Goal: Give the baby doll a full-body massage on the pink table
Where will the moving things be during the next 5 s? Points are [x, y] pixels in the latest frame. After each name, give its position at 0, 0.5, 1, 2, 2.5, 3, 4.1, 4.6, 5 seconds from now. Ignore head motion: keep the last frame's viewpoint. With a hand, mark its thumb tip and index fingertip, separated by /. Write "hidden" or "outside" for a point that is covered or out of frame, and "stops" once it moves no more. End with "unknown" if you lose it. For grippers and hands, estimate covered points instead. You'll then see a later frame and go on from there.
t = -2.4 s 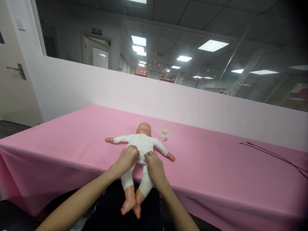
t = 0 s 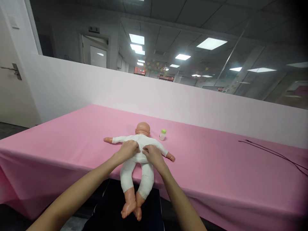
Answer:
left hand: [137, 148]/[136, 152] [137, 153]/[138, 157] [139, 154]/[138, 158] [139, 141]/[138, 143] unknown
right hand: [143, 150]/[142, 151] [144, 153]/[142, 156] [144, 153]/[141, 157] unknown

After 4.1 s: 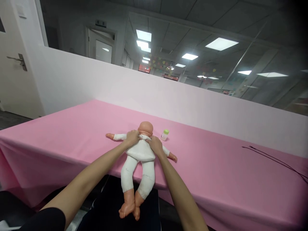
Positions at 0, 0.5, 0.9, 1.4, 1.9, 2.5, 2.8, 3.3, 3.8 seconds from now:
left hand: [142, 137]/[139, 136] [141, 142]/[139, 143] [140, 144]/[139, 146] [137, 149]/[138, 152] unknown

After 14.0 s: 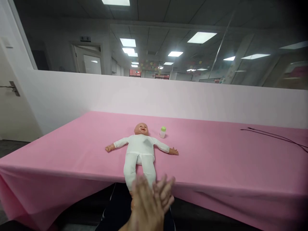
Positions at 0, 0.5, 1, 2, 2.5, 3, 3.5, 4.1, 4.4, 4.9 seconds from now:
baby doll in white outfit: [141, 151] [141, 151] [141, 151] [141, 153] [140, 158] [140, 159] [140, 158] stops

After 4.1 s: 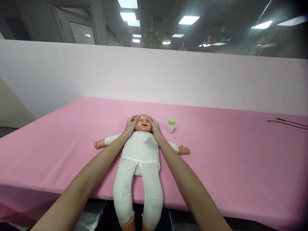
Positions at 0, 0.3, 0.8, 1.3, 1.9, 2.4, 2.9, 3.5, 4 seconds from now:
left hand: [139, 116]/[139, 117] [137, 115]/[140, 117] [143, 127]/[138, 117] [143, 128]/[138, 117] [142, 128]/[138, 117] [143, 128]/[139, 117] [142, 128]/[138, 117] [136, 123]/[139, 118] [126, 138]/[126, 136]
right hand: [149, 118]/[147, 117] [151, 117]/[148, 118] [145, 129]/[149, 118] [145, 130]/[149, 120] [146, 130]/[150, 119] [145, 129]/[150, 120] [144, 130]/[150, 119] [149, 126]/[149, 121] [154, 137]/[153, 140]

